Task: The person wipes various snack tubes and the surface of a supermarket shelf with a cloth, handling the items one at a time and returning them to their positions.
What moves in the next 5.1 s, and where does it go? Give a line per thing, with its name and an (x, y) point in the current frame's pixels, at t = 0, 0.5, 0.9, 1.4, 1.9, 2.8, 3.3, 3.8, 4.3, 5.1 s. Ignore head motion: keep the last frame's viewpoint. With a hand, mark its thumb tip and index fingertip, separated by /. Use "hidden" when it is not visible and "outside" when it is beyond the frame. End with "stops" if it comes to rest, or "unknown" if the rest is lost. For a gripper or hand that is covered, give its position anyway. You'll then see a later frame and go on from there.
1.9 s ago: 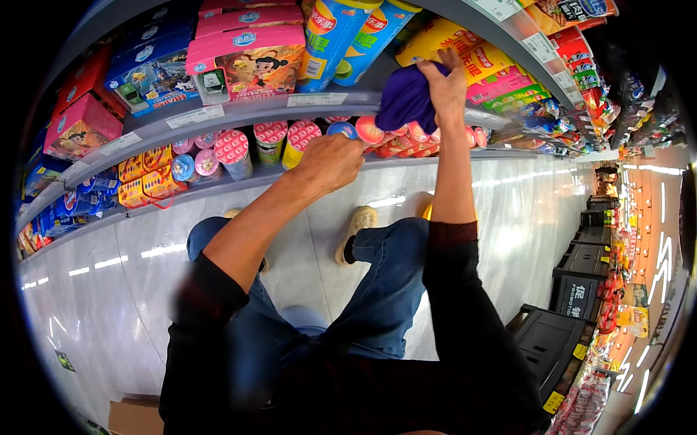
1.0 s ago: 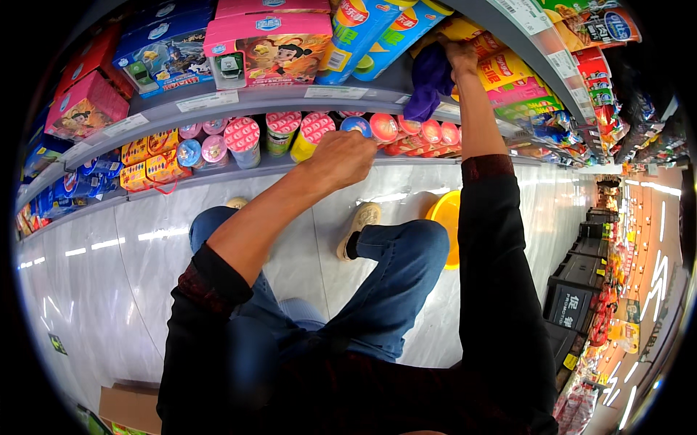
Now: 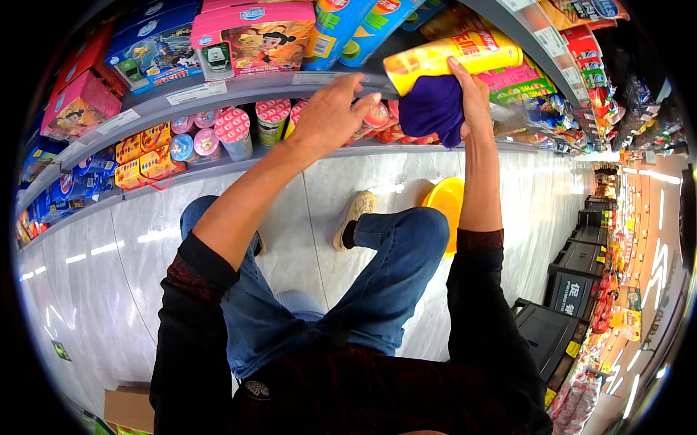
purple cloth: (432, 109) (395, 159) (449, 120) (403, 101) (382, 113) (426, 142) (408, 134) (362, 121) (427, 126) (414, 121)
yellow Lay's chip tube: (452, 60) (396, 98) (389, 115) (387, 117) (388, 84) (416, 103) (396, 98) (378, 79) (395, 117) (384, 105)
left hand: (375, 102)/(358, 83) (396, 99)/(383, 92) (396, 116)/(380, 112) (385, 112)/(380, 113) (373, 77)/(382, 81) (384, 84)/(395, 103) (390, 100)/(376, 69) (365, 86)/(373, 85) (377, 82)/(399, 105) (370, 81)/(385, 94)
right hand: (447, 60)/(441, 61) (400, 104)/(384, 102) (482, 95)/(464, 88) (389, 107)/(403, 82) (371, 120)/(382, 97) (443, 97)/(428, 75) (402, 92)/(407, 76) (344, 135)/(348, 95) (456, 87)/(433, 75) (422, 81)/(407, 71)

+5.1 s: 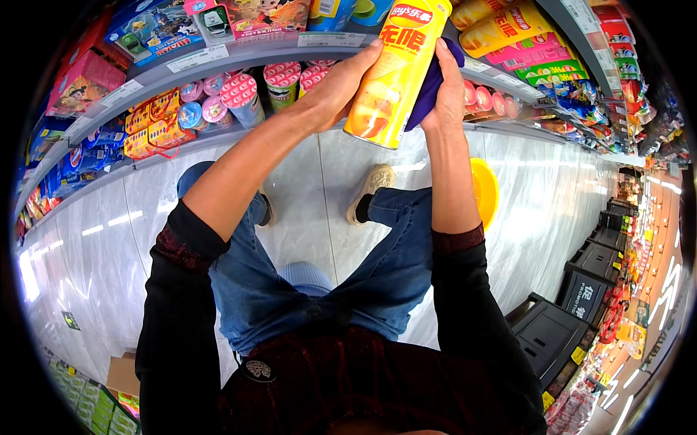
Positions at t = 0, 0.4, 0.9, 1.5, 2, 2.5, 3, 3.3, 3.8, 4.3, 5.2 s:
purple cloth: (431, 87) (428, 88) (416, 76) (457, 66) (451, 68) (465, 84) (472, 92) (466, 95) (469, 106) (458, 102) (457, 100)
yellow Lay's chip tube: (397, 67) (394, 68) (386, 71) (398, 95) (393, 99) (396, 92) (398, 102) (394, 101) (396, 102) (384, 105) (384, 111)
left hand: (380, 41)/(399, 57) (391, 44)/(400, 64) (379, 36)/(397, 58) (400, 62)/(406, 90) (401, 65)/(405, 92) (405, 71)/(401, 96) (407, 83)/(394, 91) (401, 76)/(394, 98) (395, 62)/(403, 106) (395, 97)/(380, 88) (396, 110)/(380, 92)
right hand: (440, 44)/(424, 34) (436, 47)/(427, 39) (398, 65)/(406, 33) (433, 52)/(446, 32) (432, 51)/(441, 33) (506, 67)/(488, 58) (502, 64)/(487, 56) (492, 60)/(481, 55) (505, 72)/(486, 55) (491, 65)/(469, 49) (487, 59)/(463, 52)

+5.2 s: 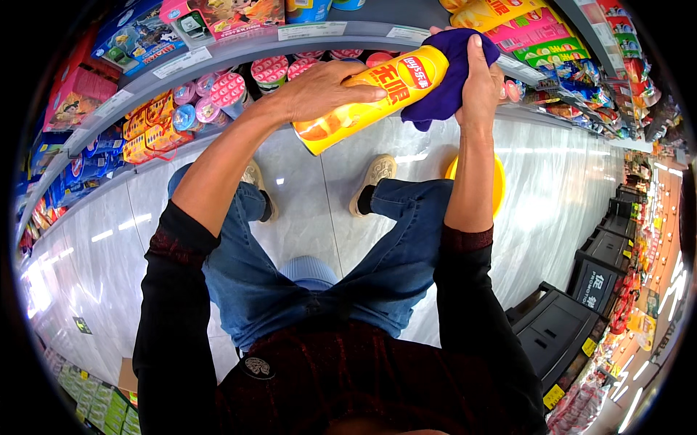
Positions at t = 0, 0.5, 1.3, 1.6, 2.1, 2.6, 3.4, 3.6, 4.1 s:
purple cloth: (449, 82) (454, 78) (445, 84) (455, 80) (443, 93) (419, 83) (434, 90) (440, 94) (454, 81)
yellow Lay's chip tube: (372, 98) (374, 74) (367, 82) (366, 85) (372, 90) (356, 55) (366, 91) (364, 101) (374, 71)
left hand: (383, 95)/(368, 79) (379, 71)/(368, 67) (371, 68)/(365, 76) (369, 72)/(363, 75) (370, 73)/(365, 80) (352, 30)/(355, 47) (374, 82)/(360, 76) (373, 93)/(357, 86) (363, 47)/(369, 71)
right hand: (477, 36)/(451, 31) (485, 43)/(467, 35) (479, 43)/(453, 27) (491, 48)/(464, 25) (469, 43)/(452, 37) (465, 41)/(448, 39) (461, 41)/(443, 32) (460, 43)/(438, 32) (502, 47)/(478, 30)

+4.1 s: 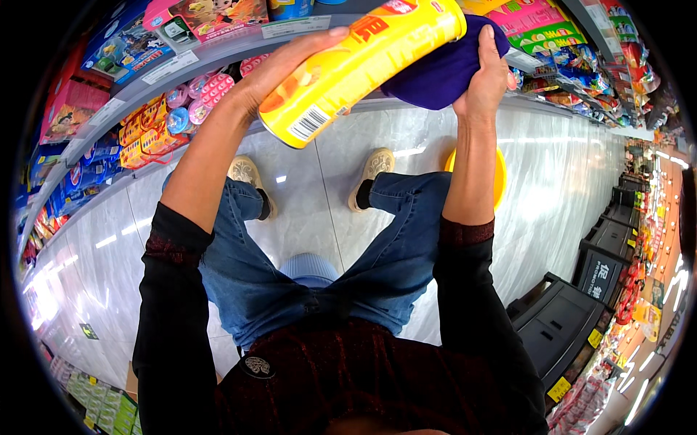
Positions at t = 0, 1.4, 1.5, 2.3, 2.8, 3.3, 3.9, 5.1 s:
purple cloth: (444, 70) (364, 52) (364, 52) (438, 99) (395, 114) (426, 68) (417, 30) (436, 41)
yellow Lay's chip tube: (359, 63) (354, 52) (355, 53) (365, 78) (379, 52) (434, 9) outside outside
left hand: (345, 39)/(356, 64) (328, 44)/(345, 59) (327, 46)/(344, 62) (340, 48)/(356, 85) (365, 44)/(368, 40) (354, 27)/(368, 53) (353, 42)/(361, 53) (356, 58)/(352, 74)
right hand: (492, 32)/(466, 16) (311, 101)/(307, 54) (307, 110)/(298, 63) (475, 44)/(461, 41) (382, 62)/(384, 46) (463, 9)/(443, 4) outside outside/(466, 1)

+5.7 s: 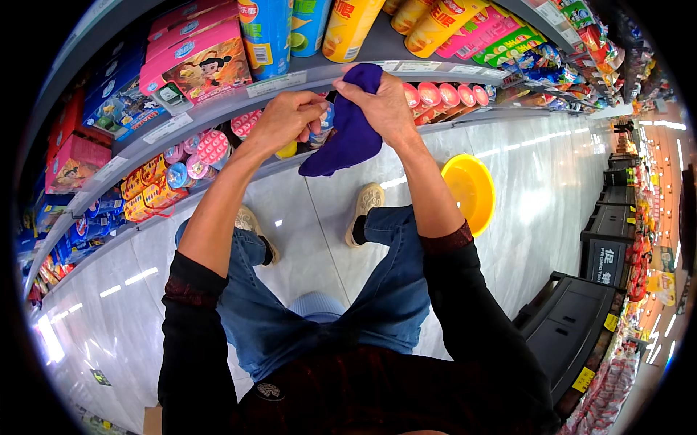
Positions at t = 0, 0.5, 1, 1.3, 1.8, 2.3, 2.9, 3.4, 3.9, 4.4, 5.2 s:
purple cloth: (348, 130) (381, 114) (361, 103) (378, 151) (372, 156) (372, 158) stops
left hand: (324, 107)/(326, 109) (332, 112)/(337, 113) (338, 121)/(344, 122) (337, 121)/(340, 123) (334, 124)/(338, 121) (336, 129)/(338, 126) (337, 132)/(337, 131) (332, 134)/(332, 134) stops
right hand: (340, 84)/(344, 77) (367, 79)/(372, 76) (353, 101)/(359, 85) (348, 126)/(357, 113) (344, 137)/(356, 124) (344, 139)/(357, 126) (354, 141)/(354, 129) stops

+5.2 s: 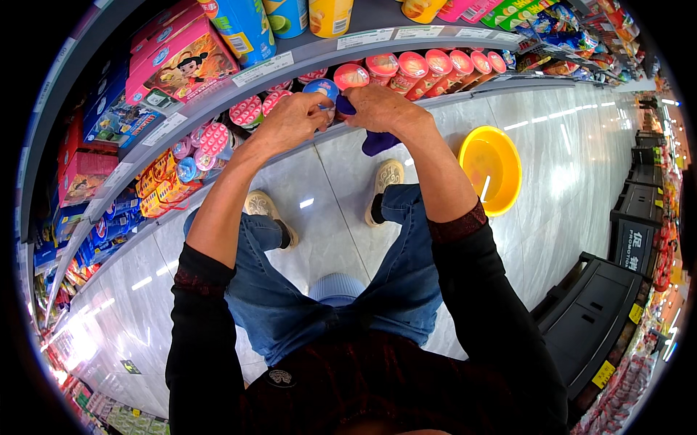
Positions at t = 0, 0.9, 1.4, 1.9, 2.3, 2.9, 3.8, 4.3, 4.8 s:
purple cloth: (375, 138) (374, 138) (375, 136) (377, 132) (398, 148) (393, 150) (378, 124) (383, 129) (376, 127)
yellow Lay's chip tube: (330, 14) (330, 14) (330, 14) (330, 14) outside outside outside stops
left hand: (330, 116)/(330, 114) (327, 117)/(328, 113) (327, 118)/(331, 112) (316, 79)/(311, 58) (344, 9)/(292, 4) outside outside outside outside
right hand: (354, 120)/(354, 107) (351, 121)/(353, 108) (350, 114)/(354, 105) (364, 107)/(361, 102) (383, 113)/(377, 109) (380, 115)/(372, 111) (392, 127)/(389, 126) (398, 130)/(394, 125) (392, 131)/(386, 127)

